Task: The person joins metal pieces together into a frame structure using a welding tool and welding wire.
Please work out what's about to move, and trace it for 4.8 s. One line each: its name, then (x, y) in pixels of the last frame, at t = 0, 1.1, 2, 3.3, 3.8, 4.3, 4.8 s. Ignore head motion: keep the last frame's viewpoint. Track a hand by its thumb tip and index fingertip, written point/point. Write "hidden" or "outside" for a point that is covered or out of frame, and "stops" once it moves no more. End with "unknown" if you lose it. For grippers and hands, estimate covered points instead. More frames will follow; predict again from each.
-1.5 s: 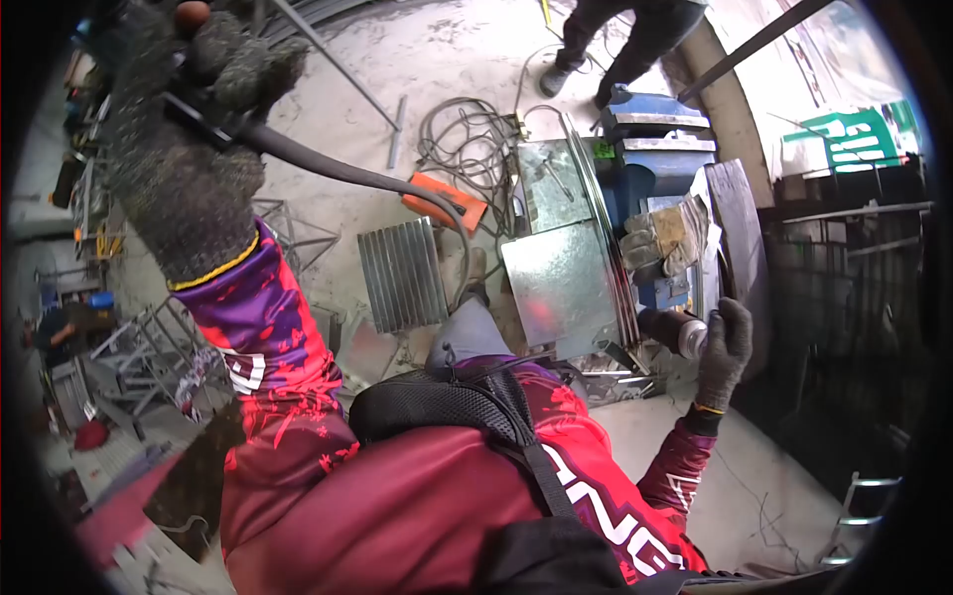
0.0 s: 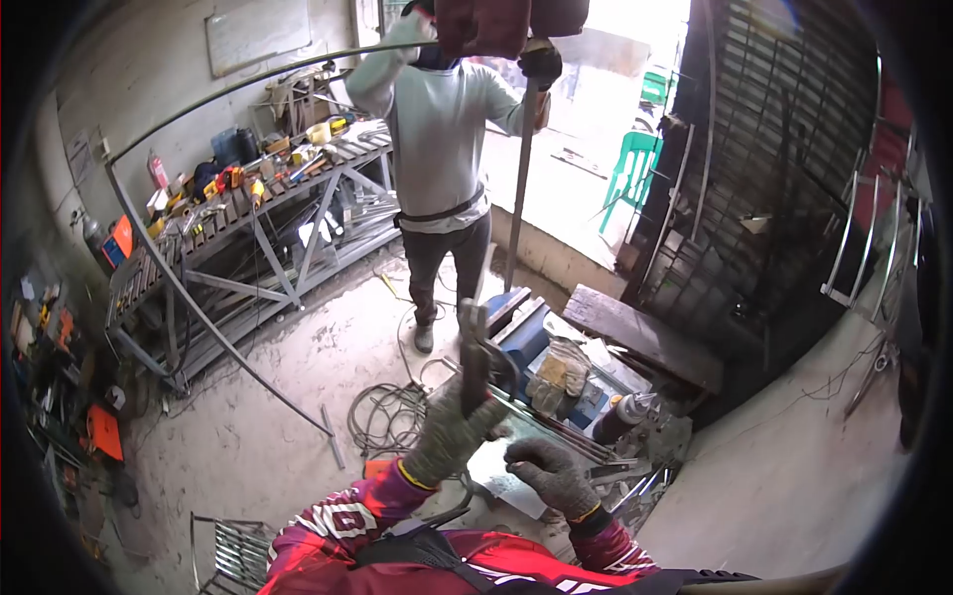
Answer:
black welding electrode holder with rod: (472, 360) (463, 399) (522, 421) (557, 394) (540, 374) (537, 377) (526, 384)
left hand: (500, 404)/(495, 392) (363, 375)/(379, 353) (386, 423)/(397, 412) (371, 464)/(367, 462) (374, 457)/(368, 459) stops
right hand: (517, 468)/(511, 454) (412, 446)/(432, 423) (464, 468)/(482, 447) (499, 442)/(518, 416) (493, 427)/(508, 400) (489, 430)/(503, 407) (479, 436)/(494, 412)

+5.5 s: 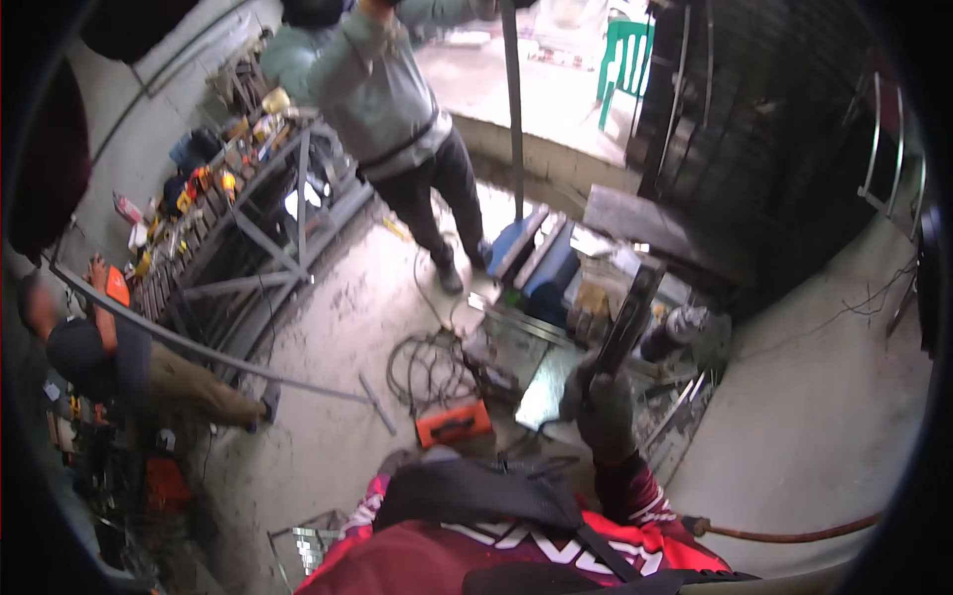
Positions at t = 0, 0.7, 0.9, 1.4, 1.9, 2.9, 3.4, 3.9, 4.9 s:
black welding electrode holder with rod: (627, 324) (664, 342) (664, 351) (648, 376) (679, 395) (625, 307) (619, 218) (688, 151) (749, 235)
left hand: (417, 456)/(412, 456) (404, 467)/(400, 464) (405, 451)/(402, 455) (407, 477)/(404, 482) (410, 432)/(407, 435) (458, 267)/(460, 263) (479, 200)/(481, 195) (488, 255)/(491, 251) (495, 316)/(498, 311)
right hand: (602, 379)/(585, 367) (651, 389)/(630, 370) (648, 398)/(623, 376) (621, 423)/(610, 394) (655, 445)/(631, 414) (595, 320)/(593, 318) (589, 248)/(588, 234) (659, 185)/(661, 166) (713, 268)/(725, 232)

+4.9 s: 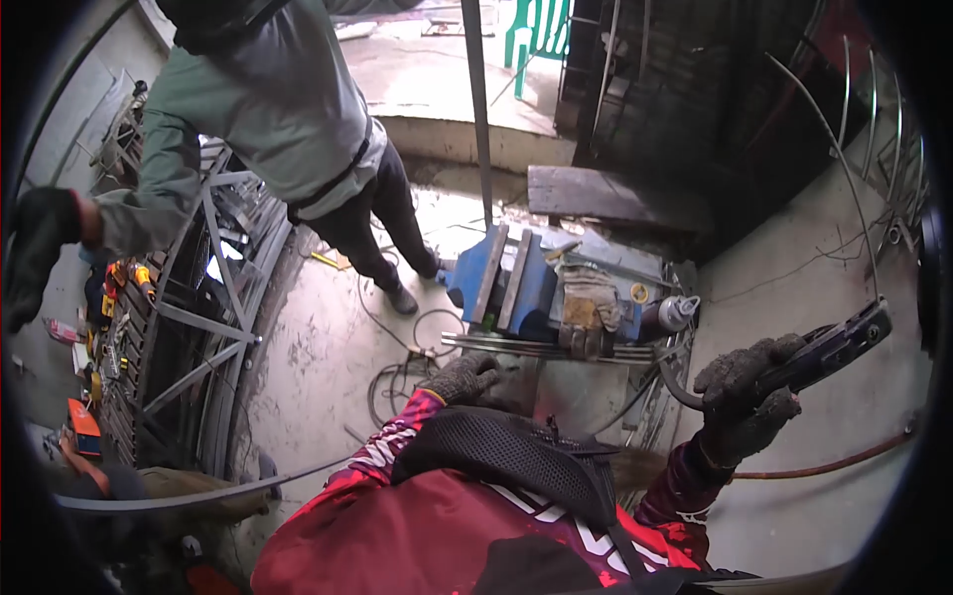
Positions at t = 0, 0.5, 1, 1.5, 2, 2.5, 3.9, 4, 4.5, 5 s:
black welding electrode holder with rod: (816, 358) (736, 347) (713, 334) (729, 357) (721, 356) (702, 348) (737, 338) (738, 333) (730, 337) (714, 335)
left hand: (497, 376)/(493, 365) (416, 427)/(411, 429) (442, 486)/(442, 487) (415, 449)/(417, 449) (413, 499)/(407, 496) (299, 509)/(285, 514) (448, 437)/(459, 395) (444, 466)/(457, 421) unknown
right hand: (789, 407)/(785, 332) (719, 379)/(705, 330) (706, 358)/(685, 314) (720, 384)/(699, 339) (708, 385)/(689, 336) (699, 368)/(671, 329) (725, 374)/(704, 348) (725, 372)/(704, 347) (718, 371)/(698, 348) (699, 372)/(682, 352)

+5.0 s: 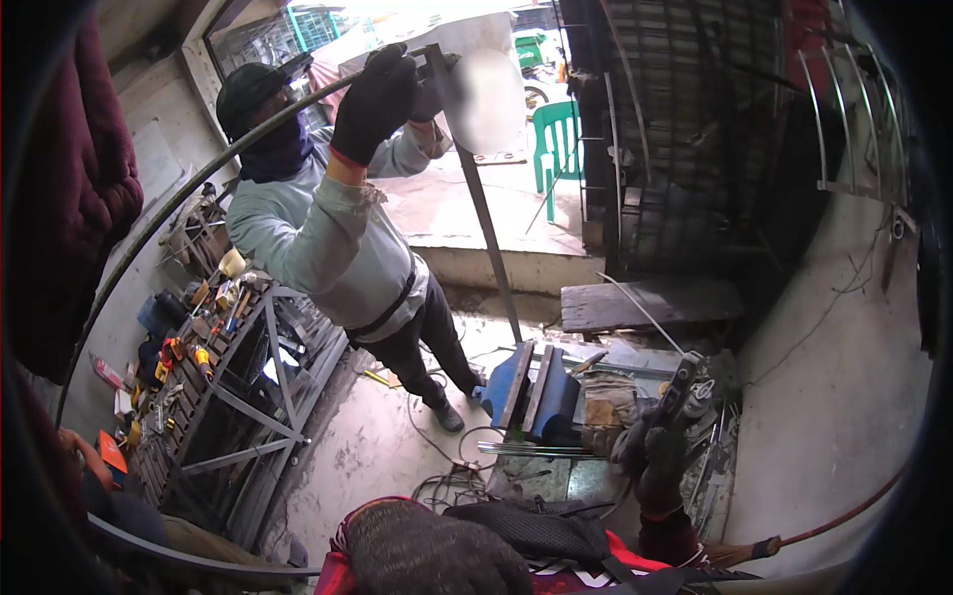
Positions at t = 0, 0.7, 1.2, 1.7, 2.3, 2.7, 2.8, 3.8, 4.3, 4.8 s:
black welding electrode holder with rod: (672, 399) (677, 408) (677, 408) (669, 415) (674, 410) (698, 417) (703, 427) (672, 468) (670, 468) (666, 406)
left hand: (421, 235)/(450, 220) (484, 468)/(484, 464) (414, 92)/(411, 99) (418, 92)/(414, 93) (476, 380)/(474, 370) (484, 504)/(483, 505) (495, 500)/(494, 501) (652, 410)/(658, 391) (647, 409)/(657, 379) (539, 329)/(537, 318)
right hand: (656, 430)/(647, 418) (664, 435)/(653, 425) (662, 434)/(652, 426) (656, 439)/(646, 430) (661, 437)/(648, 428) (691, 427)/(680, 422) (693, 444)/(685, 440) (658, 475)/(655, 478) (655, 477)/(657, 478) (657, 421)/(649, 413)

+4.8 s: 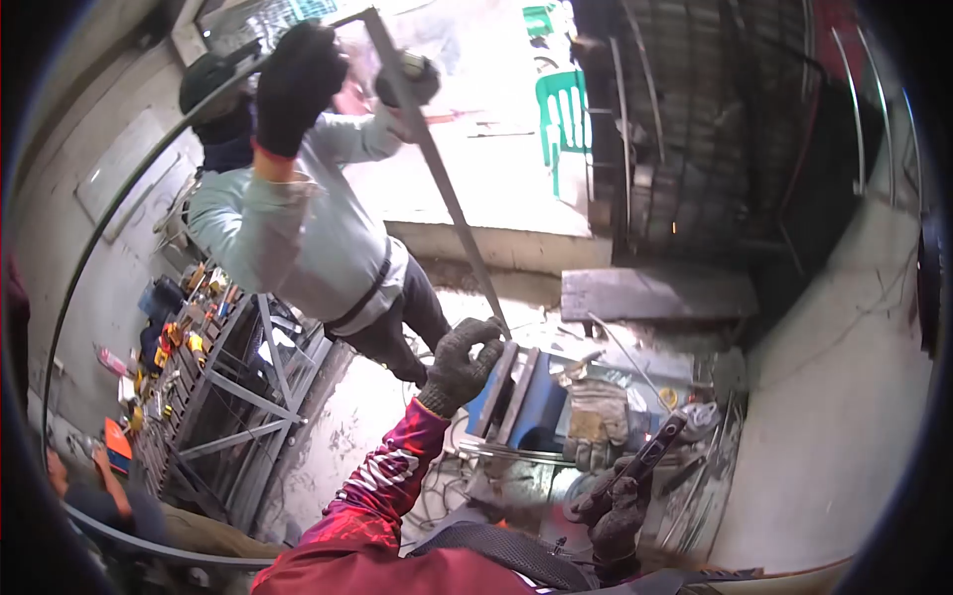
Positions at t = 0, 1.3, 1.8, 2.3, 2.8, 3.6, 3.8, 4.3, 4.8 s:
black welding electrode holder with rod: (645, 458) (496, 136) (491, 135) (493, 129) (508, 134) (488, 133) stops
left hand: (498, 347)/(496, 334) (367, 43)/(370, 39) (369, 51)/(361, 38) (364, 63)/(352, 46) (372, 73)/(362, 66) (440, 384)/(444, 378) stops
right hand: (629, 478)/(624, 462) (454, 183)/(472, 151) (436, 183)/(468, 153) (440, 176)/(467, 151) (449, 177)/(474, 148) (424, 181)/(462, 163) (420, 177)/(460, 158) (424, 175)/(458, 155) (430, 171)/(463, 149)

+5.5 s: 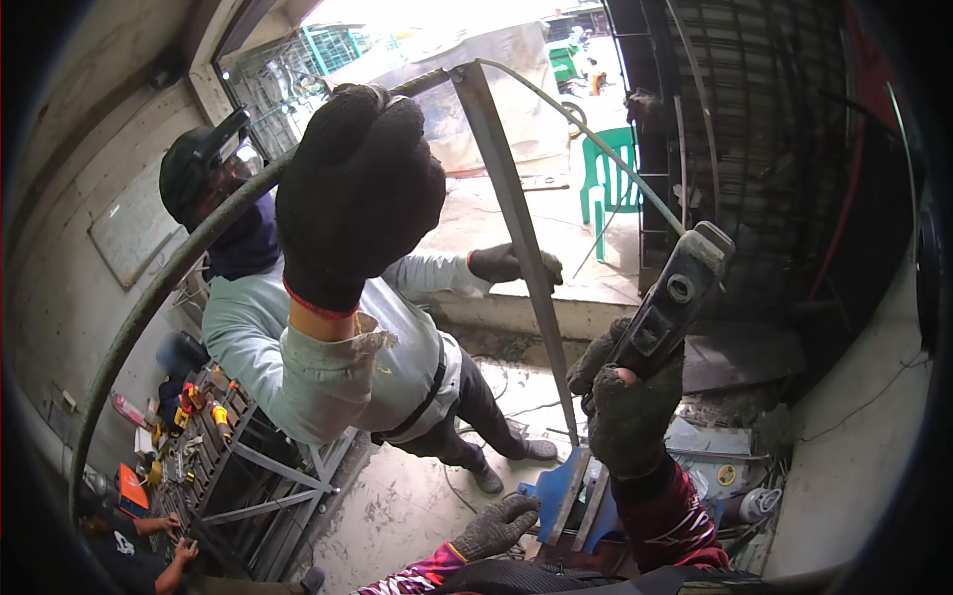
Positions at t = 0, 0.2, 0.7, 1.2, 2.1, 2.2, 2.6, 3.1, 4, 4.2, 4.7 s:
black welding electrode holder with rod: (673, 305) (671, 308) (673, 305) (671, 299) (651, 295) (650, 295) (649, 295) (646, 294) (644, 291) (642, 289) (636, 287)
right hand: (592, 364)/(625, 327) (595, 369)/(624, 330) (590, 370)/(625, 325) (600, 362)/(626, 319) (580, 359)/(613, 321) (576, 358)/(612, 322) (575, 356)/(607, 320) (573, 357)/(607, 318) (575, 356)/(608, 316) (575, 355)/(609, 313) (574, 359)/(613, 301)

